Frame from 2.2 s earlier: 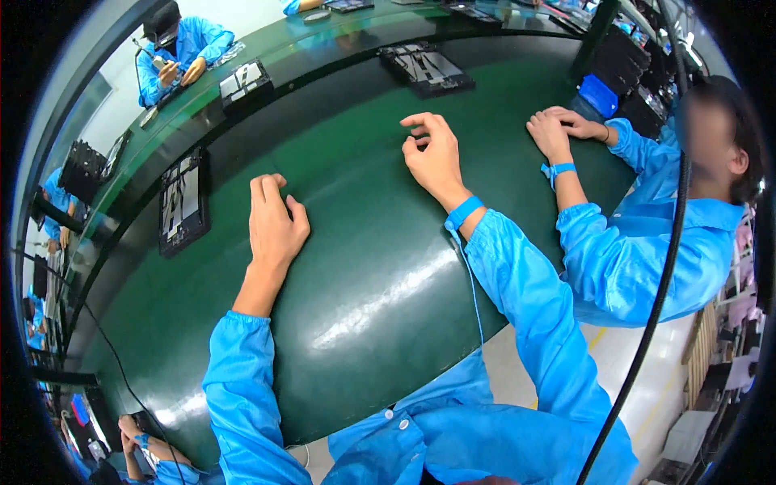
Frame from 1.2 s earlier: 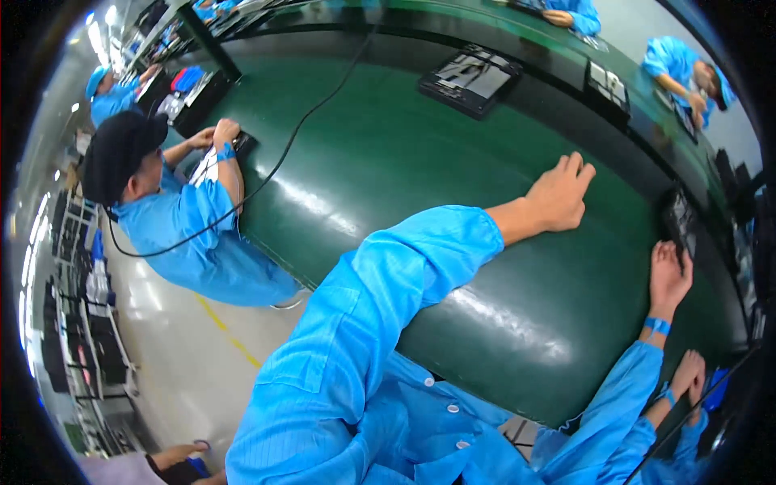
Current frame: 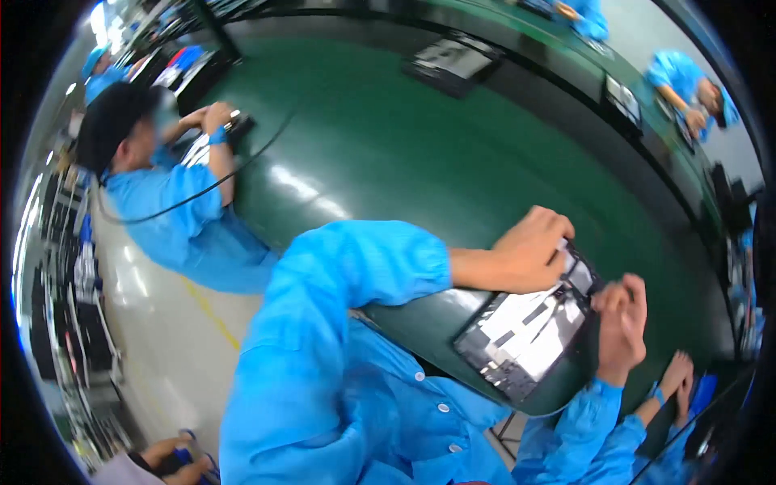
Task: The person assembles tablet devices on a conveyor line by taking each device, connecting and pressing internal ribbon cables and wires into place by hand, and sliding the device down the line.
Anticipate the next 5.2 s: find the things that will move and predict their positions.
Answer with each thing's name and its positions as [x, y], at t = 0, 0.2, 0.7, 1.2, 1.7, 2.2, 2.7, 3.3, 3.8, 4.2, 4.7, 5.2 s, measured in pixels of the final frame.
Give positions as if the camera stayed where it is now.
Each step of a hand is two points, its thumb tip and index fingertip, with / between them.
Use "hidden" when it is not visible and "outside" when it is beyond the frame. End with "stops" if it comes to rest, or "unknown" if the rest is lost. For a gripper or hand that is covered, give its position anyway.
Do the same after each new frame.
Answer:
open black tablet with exposed cables: [529, 325] [506, 351] [519, 334] [523, 329] [520, 337] [519, 336] [516, 335] [517, 333] stops
left hand: [560, 251]/[567, 232] [512, 266]/[529, 246] [462, 302]/[535, 271] [458, 306]/[539, 275] [455, 305]/[539, 275] unknown
right hand: [626, 327]/[619, 276] [560, 295]/[567, 266] [519, 334]/[536, 320] [530, 334]/[547, 322] [538, 370]/[546, 362] [551, 342]/[561, 339] [559, 311]/[566, 313] [558, 331]/[568, 330] [561, 317]/[566, 324] [568, 309]/[571, 316] [558, 327]/[564, 327] [553, 333]/[558, 333]

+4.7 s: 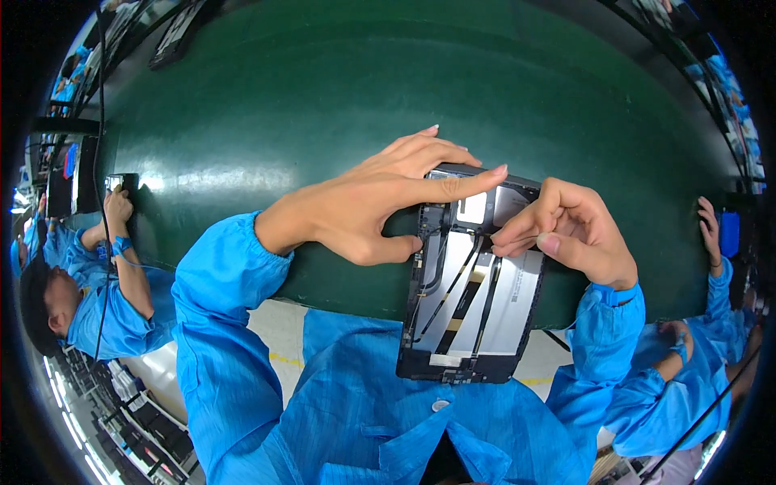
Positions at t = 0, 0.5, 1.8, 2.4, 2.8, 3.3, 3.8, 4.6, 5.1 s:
left hand: [396, 249]/[496, 185] [397, 248]/[497, 190] [411, 231]/[498, 170] [397, 257]/[416, 237] [415, 275]/[422, 234] [436, 297]/[427, 233] [443, 274]/[438, 240] [448, 323]/[458, 298] [418, 292]/[411, 274]
right hand: [541, 237]/[550, 233] [536, 246]/[544, 242] [519, 271]/[524, 262] [507, 279]/[510, 268] [506, 278]/[508, 266] [515, 266]/[524, 256] [556, 247]/[582, 233] [546, 246]/[564, 239] [535, 261]/[547, 260]

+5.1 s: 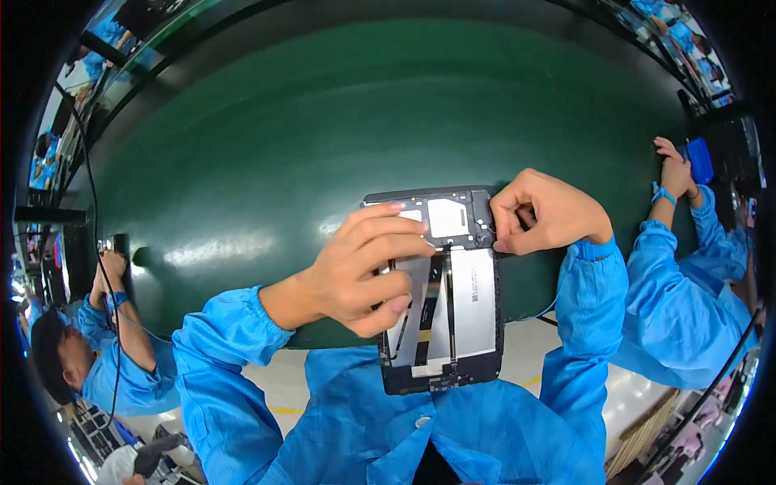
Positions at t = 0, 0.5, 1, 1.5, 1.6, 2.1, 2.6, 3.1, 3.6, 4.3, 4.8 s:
left hand: [401, 302]/[391, 289] [439, 280]/[468, 252] [432, 279]/[465, 254] [441, 278]/[466, 253] [441, 280]/[466, 252] [442, 282]/[466, 251] [443, 286]/[467, 253] stops
right hand: [500, 251]/[510, 247] [501, 253]/[505, 246] [497, 254]/[505, 247] [496, 246]/[502, 240] [494, 242]/[498, 236] [468, 224]/[466, 217] [486, 240]/[451, 177] [485, 245]/[447, 186] [484, 245]/[446, 188] [484, 244]/[447, 188] [497, 248]/[447, 189]

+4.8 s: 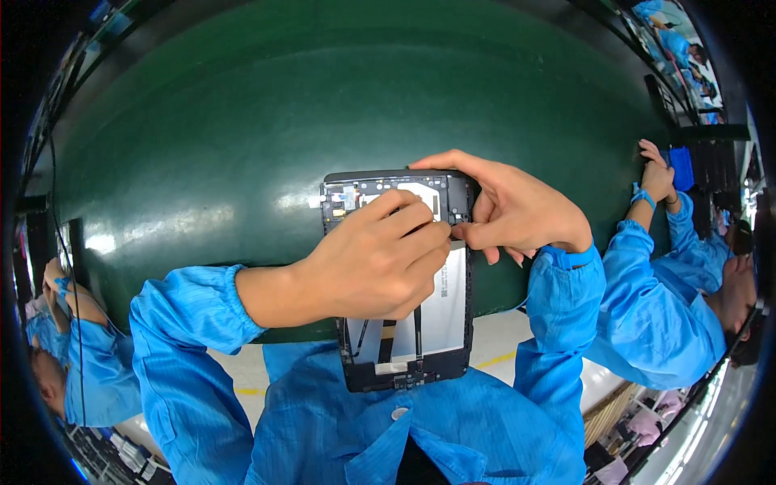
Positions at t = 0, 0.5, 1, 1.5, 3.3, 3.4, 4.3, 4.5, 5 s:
left hand: [411, 273]/[438, 245] [416, 267]/[442, 244] [334, 289]/[349, 275] [325, 342]/[333, 326] [318, 345]/[331, 329] [317, 344]/[330, 328] [321, 335]/[328, 309] [325, 320]/[331, 297] [325, 320]/[332, 303]
right hand: [472, 237]/[421, 169] [456, 228]/[420, 169] [453, 190]/[431, 133] [379, 303]/[367, 291] [368, 269]/[360, 262] [369, 268]/[360, 263] [371, 279]/[365, 277] [369, 279]/[363, 271] [372, 280]/[362, 269]

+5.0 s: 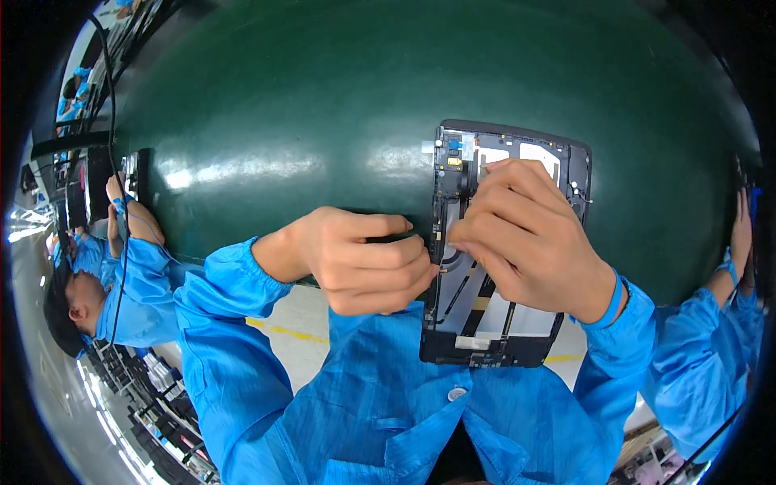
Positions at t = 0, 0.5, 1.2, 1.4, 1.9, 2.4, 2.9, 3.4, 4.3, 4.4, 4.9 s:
open black tablet with exposed cables: [506, 249] [513, 256] [420, 264] [408, 258] [379, 287] [373, 308] [368, 285] [593, 294] outside outside outside
left hand: [413, 282]/[424, 266] [418, 293]/[426, 271] [421, 278]/[425, 254] [426, 269]/[426, 247] [423, 242]/[436, 211] [424, 229]/[442, 199] [416, 220]/[439, 193] [394, 231]/[419, 196] [361, 20]/outside [343, 5]/outside [360, 21]/outside
right hand: [472, 249]/[465, 234] [471, 255]/[468, 239] [481, 247]/[469, 236] [482, 247]/[468, 241] [479, 205]/[474, 192] [478, 197]/[476, 184] [471, 186]/[470, 176] [504, 137]/[501, 91] [596, 59]/[602, 47] [593, 61]/[599, 49] [593, 66]/[595, 51]

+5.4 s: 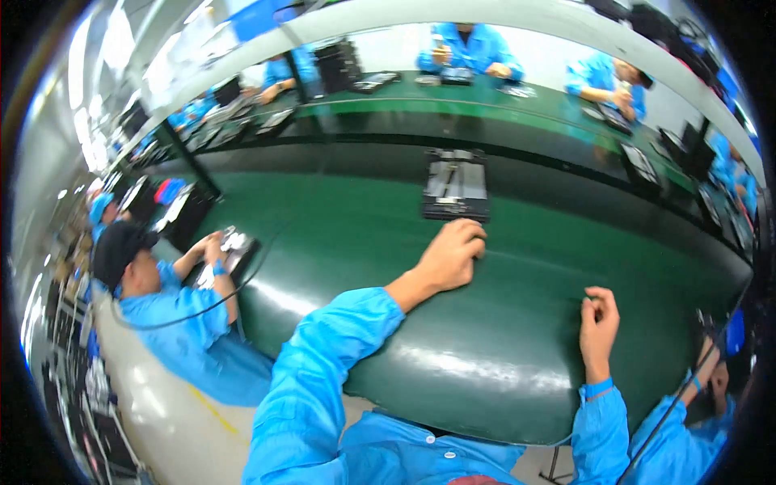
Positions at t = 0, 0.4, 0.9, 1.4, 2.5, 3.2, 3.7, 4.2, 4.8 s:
left hand: [464, 259]/[472, 253] [510, 341]/[505, 338] outside [472, 479]/[480, 476] outside/[452, 480] outside outside/[451, 482] outside/[458, 483] unknown
right hand: [583, 300]/[583, 293] [584, 300]/[581, 289] [616, 299]/[600, 257] [514, 273]/[522, 282] [517, 296]/[514, 274] [525, 296]/[521, 271] [528, 302]/[525, 274] [522, 280]/[526, 265] [565, 275]/[574, 293]

